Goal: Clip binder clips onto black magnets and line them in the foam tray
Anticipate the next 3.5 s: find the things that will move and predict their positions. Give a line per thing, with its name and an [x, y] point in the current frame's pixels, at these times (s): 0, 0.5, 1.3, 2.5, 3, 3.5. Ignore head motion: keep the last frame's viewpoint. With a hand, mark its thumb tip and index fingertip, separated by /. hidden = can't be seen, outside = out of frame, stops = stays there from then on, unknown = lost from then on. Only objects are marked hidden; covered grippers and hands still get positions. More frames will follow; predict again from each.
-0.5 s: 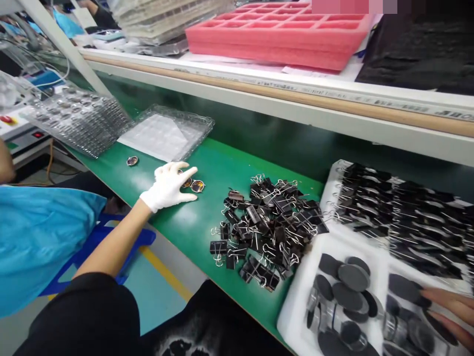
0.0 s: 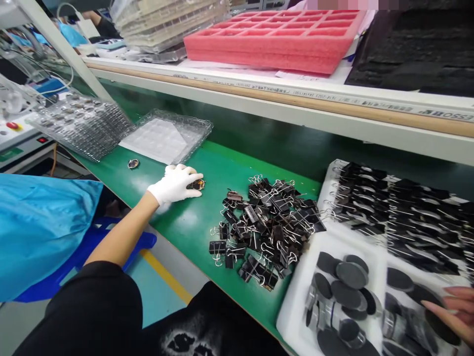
round metal part with copper-colored interior: [199, 184] [237, 185] [317, 220] [351, 230] [342, 231] [367, 224]
black round magnet disc: hidden [375, 247] [319, 221] [352, 225] [343, 227] [369, 221]
black binder clip: hidden hidden hidden [331, 209] [329, 215] [340, 225]
left hand: [203, 193]/[203, 176] [242, 196]/[237, 178] [323, 231]/[313, 201] [309, 210]/[277, 201] [314, 225]/[281, 212] [313, 224]/[285, 217]

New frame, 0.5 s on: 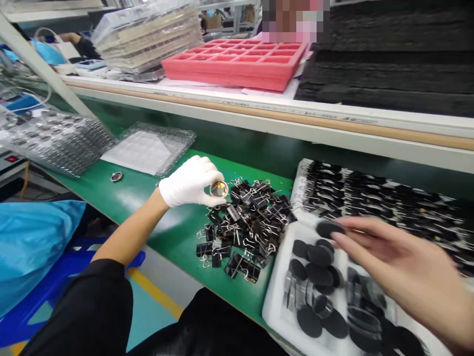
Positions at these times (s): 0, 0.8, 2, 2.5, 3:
round metal part with copper-colored interior: [218, 189] [285, 212] [307, 216] [303, 219] [320, 211]
black round magnet disc: [330, 229] [286, 213] [307, 212] [303, 215] [321, 208]
black binder clip: hidden hidden [293, 201] [292, 207] [302, 214]
left hand: [224, 199]/[218, 183] [290, 221]/[281, 197] [277, 204]/[251, 199] [283, 217]/[255, 208] [282, 216]/[259, 212]
right hand: [330, 240]/[331, 228] [283, 212]/[278, 198] [304, 219]/[300, 210] [302, 222]/[297, 215] [316, 214]/[310, 206]

